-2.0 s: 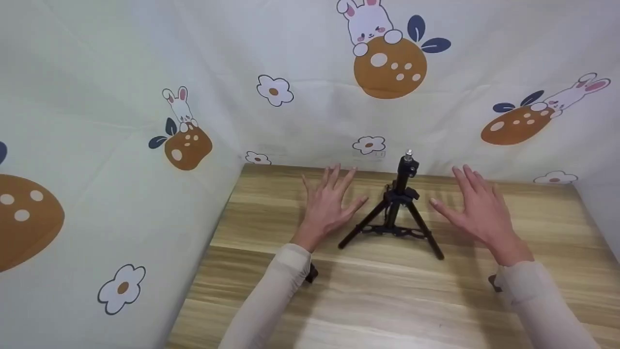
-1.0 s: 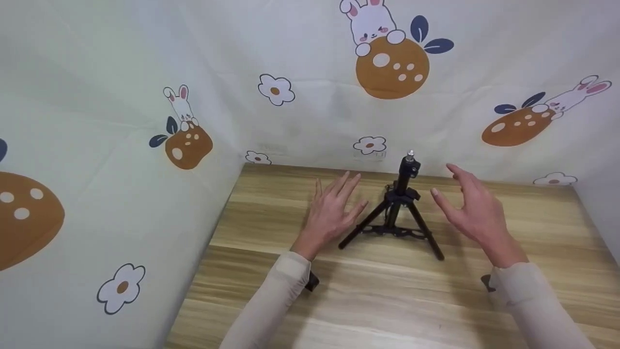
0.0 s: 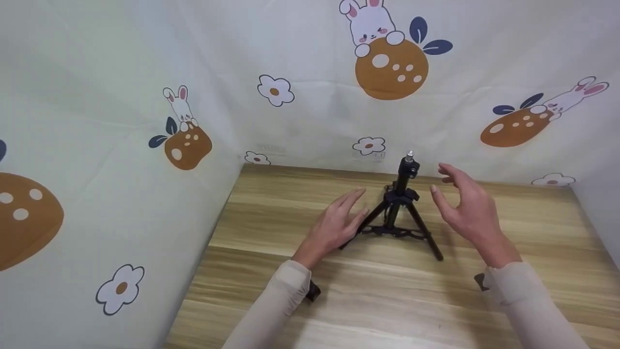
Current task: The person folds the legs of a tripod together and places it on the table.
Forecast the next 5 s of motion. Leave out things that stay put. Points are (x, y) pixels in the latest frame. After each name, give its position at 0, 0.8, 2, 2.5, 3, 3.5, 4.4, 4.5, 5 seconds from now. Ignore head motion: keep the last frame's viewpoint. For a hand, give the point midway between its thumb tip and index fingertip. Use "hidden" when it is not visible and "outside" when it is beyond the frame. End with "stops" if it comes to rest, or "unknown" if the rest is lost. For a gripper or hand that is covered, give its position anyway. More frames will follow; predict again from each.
left hand: (362, 203) (367, 211) (369, 219) stops
right hand: (433, 180) (425, 181) (417, 172) (410, 173) stops

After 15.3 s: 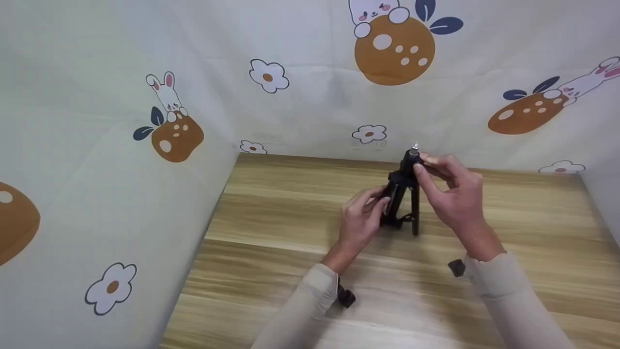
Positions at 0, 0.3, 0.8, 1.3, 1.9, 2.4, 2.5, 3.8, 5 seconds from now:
right hand: (415, 170) (415, 170) (416, 170) (416, 169) (417, 169) (416, 170) (416, 170) (411, 199) (407, 203)

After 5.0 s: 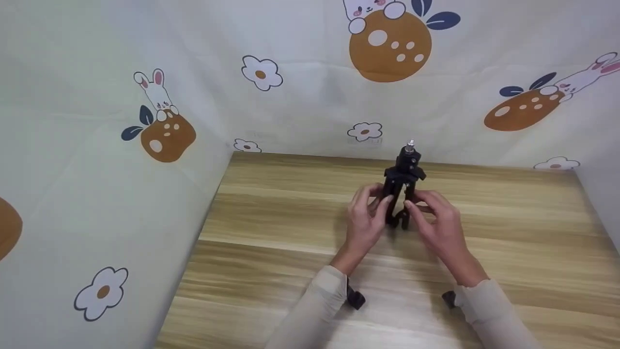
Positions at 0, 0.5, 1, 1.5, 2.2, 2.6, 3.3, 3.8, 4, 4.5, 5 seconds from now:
right hand: (404, 202) (403, 202) (401, 203) (400, 202) (398, 203) (398, 206) (396, 213) (392, 215) (391, 215) (408, 201) (406, 194)

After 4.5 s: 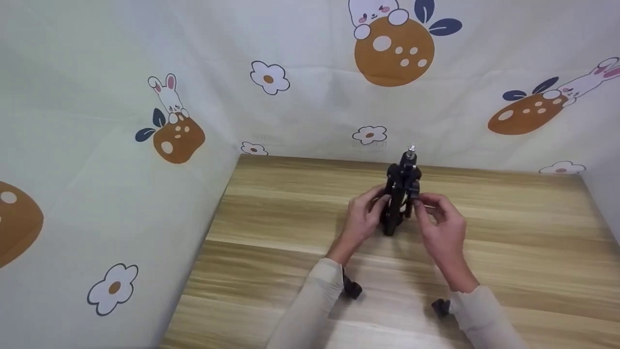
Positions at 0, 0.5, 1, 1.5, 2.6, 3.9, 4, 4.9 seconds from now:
left hand: (388, 194) (388, 195) (386, 195) (379, 200) (391, 213) (390, 212) (390, 212) (384, 204)
right hand: (412, 203) (410, 196) (409, 196) (409, 196) (409, 198) (405, 200) (405, 200) (402, 212)

